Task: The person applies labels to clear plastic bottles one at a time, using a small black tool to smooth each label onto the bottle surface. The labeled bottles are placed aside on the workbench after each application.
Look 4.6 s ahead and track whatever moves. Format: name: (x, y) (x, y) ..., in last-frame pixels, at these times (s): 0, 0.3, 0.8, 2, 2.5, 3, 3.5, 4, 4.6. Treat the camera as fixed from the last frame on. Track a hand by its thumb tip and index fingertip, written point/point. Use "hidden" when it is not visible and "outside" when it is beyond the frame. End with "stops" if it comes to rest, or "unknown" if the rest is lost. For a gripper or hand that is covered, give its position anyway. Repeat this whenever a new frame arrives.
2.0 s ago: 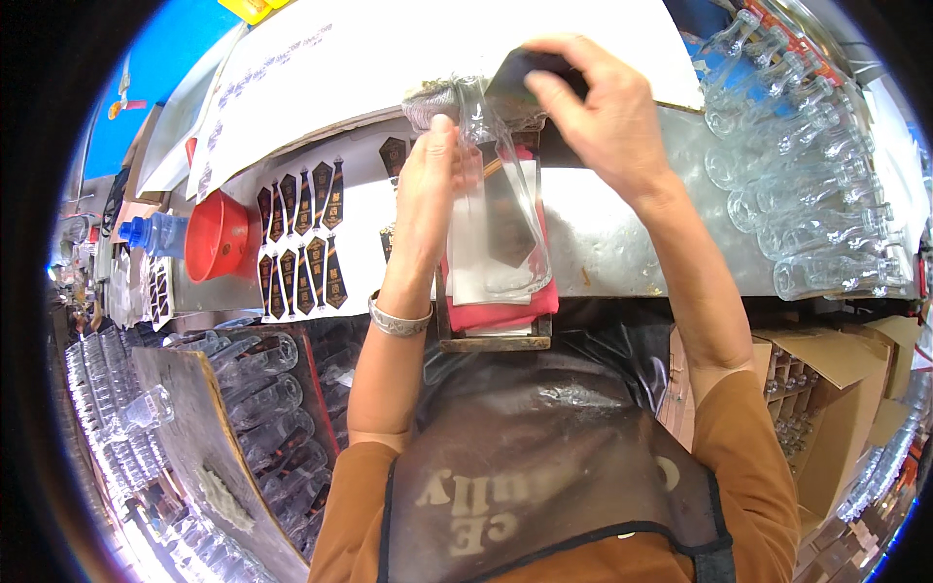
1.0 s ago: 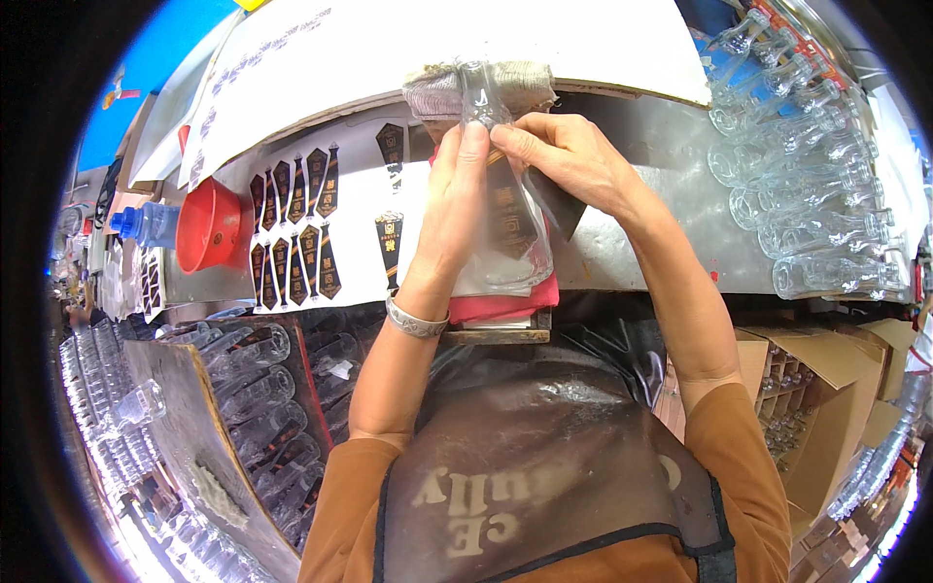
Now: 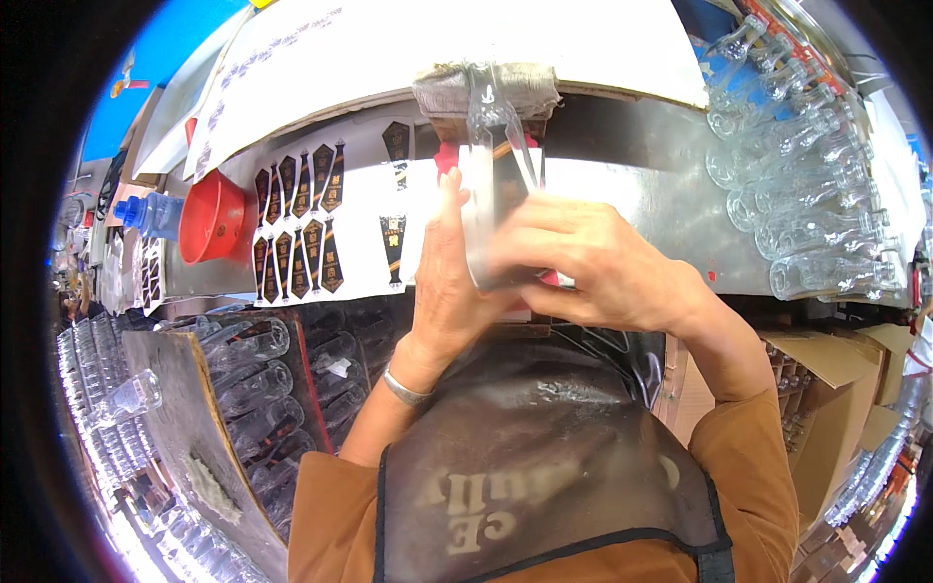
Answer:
small black scraper: (510, 273) (540, 251) (605, 315) hidden hidden hidden hidden hidden (571, 273)
clear bottle: (501, 182) (506, 181) (510, 167) (513, 165) (513, 165) (513, 165) (498, 163) (495, 174) (499, 177)
clear barcode label: hidden hidden (203, 160) (203, 160) (215, 152) (201, 163) (480, 128) (500, 179) (502, 182)
left hand: (527, 274)/(455, 177) (529, 269)/(460, 174) (528, 271)/(471, 186) (206, 206)/(213, 206) (228, 167)/(212, 150) (206, 174)/(209, 172) (461, 189)/(472, 143) (496, 204)/(491, 140) (494, 215)/(491, 154)
right hand: (523, 251)/(496, 228) (547, 247)/(531, 227) (560, 237)/(554, 230) (590, 210)/(586, 195) (595, 217)/(592, 200) (567, 263)/(570, 204) (526, 265)/(537, 191) (540, 254)/(544, 193) (517, 204)/(528, 157)

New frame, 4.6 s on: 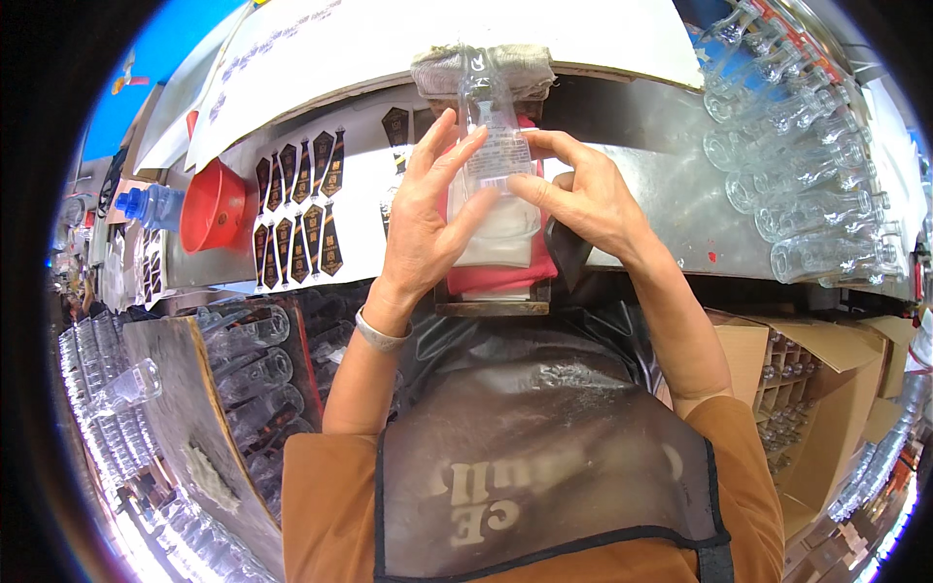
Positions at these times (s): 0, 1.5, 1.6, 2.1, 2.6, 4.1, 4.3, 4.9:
small black scraper: (569, 251) (544, 134) (556, 100) (469, 148) (536, 77) (540, 277) (532, 278) (535, 246)
clear bottle: (496, 157) (505, 153) (502, 151) (507, 159) (507, 154) (109, 232) (78, 340) (117, 369)
clear barcode label: (497, 157) (498, 164) (492, 161) (493, 160) (494, 159) (140, 209) (90, 310) hidden
left hand: (490, 193)/(486, 133) (498, 192)/(486, 127) (499, 202)/(469, 124) (511, 244)/(417, 155) (496, 243)/(417, 157) unknown
right hand: (513, 182)/(524, 138) (555, 115)/(552, 87) (560, 109)/(556, 80) (477, 135)/(466, 109) (496, 122)/(491, 103) (562, 273)/(543, 251) (545, 279)/(524, 258) (540, 230)/(517, 207)

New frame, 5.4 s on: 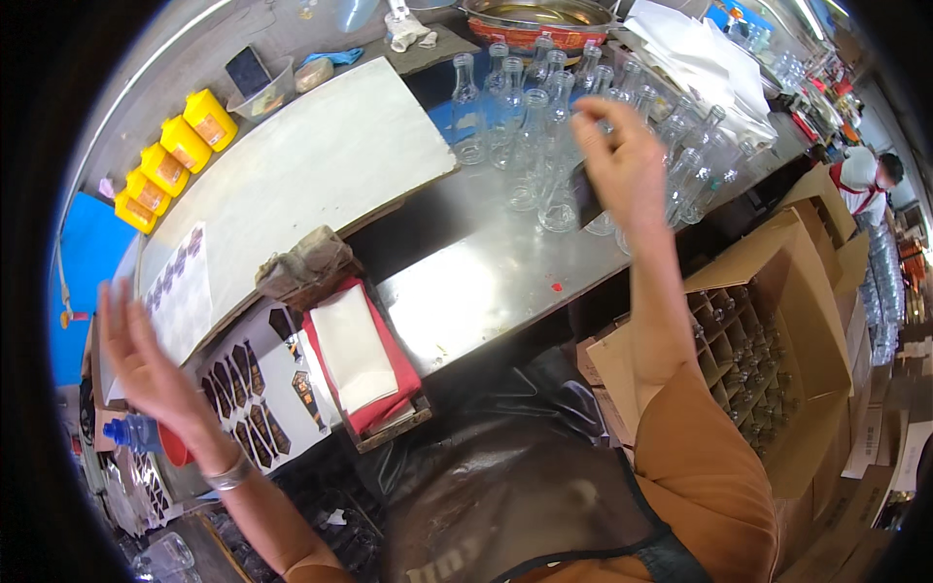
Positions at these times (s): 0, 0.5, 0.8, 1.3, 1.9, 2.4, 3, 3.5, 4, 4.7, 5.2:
small black scraper: (588, 192) (554, 234) (402, 268) (430, 390) (477, 377) (461, 369) (382, 333) (376, 338) (427, 373) (427, 382) (425, 383)
clear bottle: (563, 172) (507, 218) (348, 295) (327, 311) (326, 320) (326, 320) (329, 331) (325, 327) stops
black tie-shaped label: (276, 431) (276, 431) (276, 431) (276, 431) (281, 439) (304, 306) (333, 335) (331, 339) (331, 334) stops
left hand: (126, 319)/(100, 302) (349, 334)/(317, 288) (366, 333)/(325, 278) (328, 347)/(296, 325) (288, 458)/(288, 455) (334, 346)/(329, 342) (344, 349)/(315, 307) (347, 355)/(316, 312) (358, 374)/(310, 330) (343, 360)/(315, 330) (344, 361)/(315, 331)
right hand: (555, 129)/(558, 115) (497, 168)/(498, 136) (330, 223)/(325, 192) (384, 357)/(368, 315) (425, 337)/(416, 323) (409, 327)/(401, 315) (312, 295)/(330, 290) (314, 298)/(332, 293) (366, 351)/(360, 319) stops

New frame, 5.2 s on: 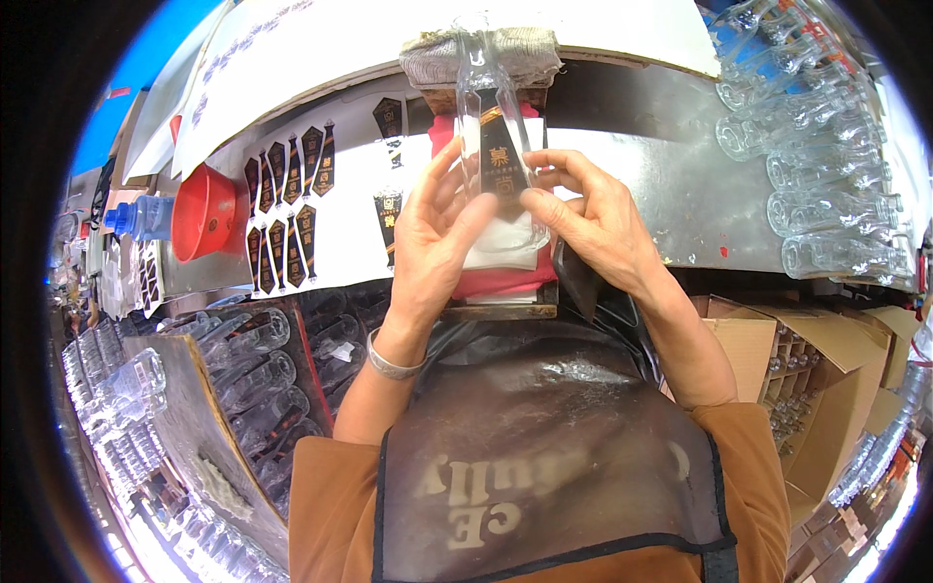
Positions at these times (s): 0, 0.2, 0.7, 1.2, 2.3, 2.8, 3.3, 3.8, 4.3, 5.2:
small black scraper: (579, 277) (585, 245) (529, 53) (522, 108) (563, 157) (559, 153) (557, 77) (503, 49) (525, 129) (525, 169)
left hand: (491, 201)/(459, 145) (493, 202)/(458, 144) (499, 207)/(461, 144) (402, 153)/(422, 124) (457, 80)/(482, 95) (454, 82)/(493, 89) (459, 75)/(513, 89) (413, 83)/(480, 76) (409, 85)/(457, 97) (425, 189)/(403, 137)
right hand: (527, 197)/(529, 163) (566, 163)/(552, 159) (522, 67)/(507, 38) (537, 116)/(514, 82) (492, 80)/(506, 116) (488, 75)/(511, 120) (562, 59)/(551, 42) (509, 62)/(486, 40) (525, 134)/(510, 104) (533, 150)/(510, 120)

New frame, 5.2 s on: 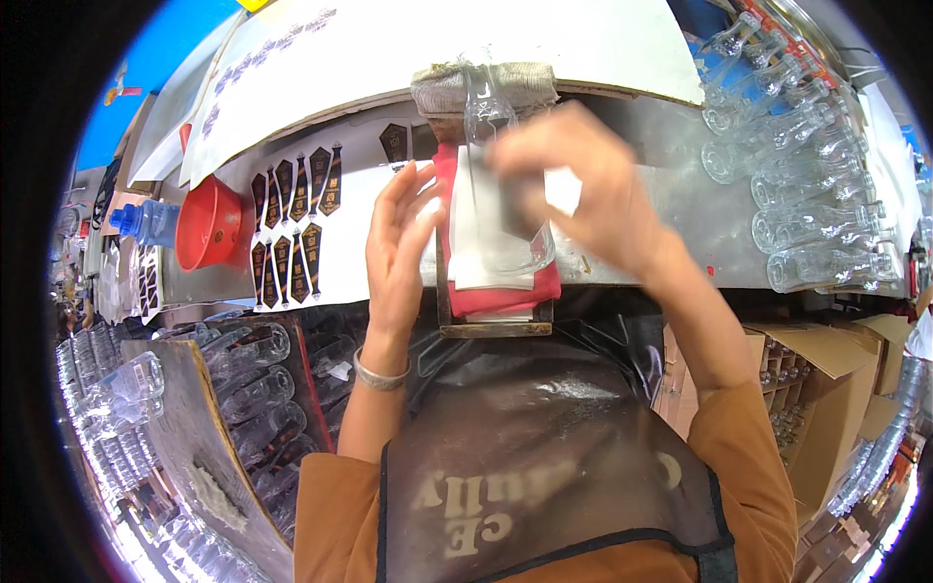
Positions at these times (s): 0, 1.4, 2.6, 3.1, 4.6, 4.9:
small black scraper: (522, 197) (529, 281) hidden hidden (579, 265) (562, 275)
clear barcode label: hidden hidden (209, 127) (227, 136) (501, 194) (497, 188)
left hand: (429, 214)/(408, 164) (523, 271)/(443, 173) (256, 114)/(233, 129) (265, 151)/(239, 140) (469, 202)/(466, 153) (480, 208)/(474, 156)
right hand: (529, 179)/(508, 152) (550, 263)/(526, 240) (587, 218)/(589, 197) (591, 239)/(590, 212) (537, 191)/(531, 173) (508, 204)/(515, 173)

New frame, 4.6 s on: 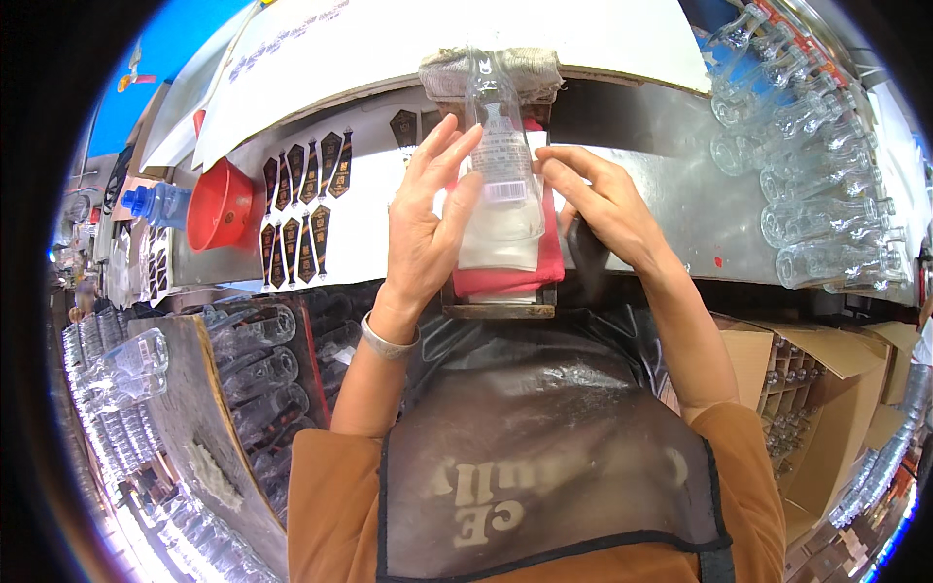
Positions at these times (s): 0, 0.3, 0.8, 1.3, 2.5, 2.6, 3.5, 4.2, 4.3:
small black scraper: (586, 248) (568, 258) (605, 174) (505, 192) (510, 252) (509, 224) (506, 309) (573, 234) (568, 236)
clear bottle: (503, 153) (499, 154) (504, 153) (501, 155) (496, 162) (497, 162) (500, 148) (136, 392) (138, 394)
clear barcode label: (503, 160) (501, 159) (505, 160) (488, 153) (488, 153) (488, 153) (500, 161) (141, 409) (144, 408)
left hand: (476, 180)/(475, 133) (488, 187)/(483, 135) (491, 187)/(486, 135) (498, 228)/(443, 141) (496, 258)/(436, 171) (494, 259)/(436, 173) (504, 47)/(467, 12) unknown
right hand: (545, 172)/(540, 157) (515, 184)/(524, 157) (606, 126)/(584, 133) (541, 208)/(520, 189) (531, 203)/(529, 181) (533, 225)/(531, 201) (524, 310)/(519, 298) (579, 230)/(573, 212) (578, 228)/(572, 210)

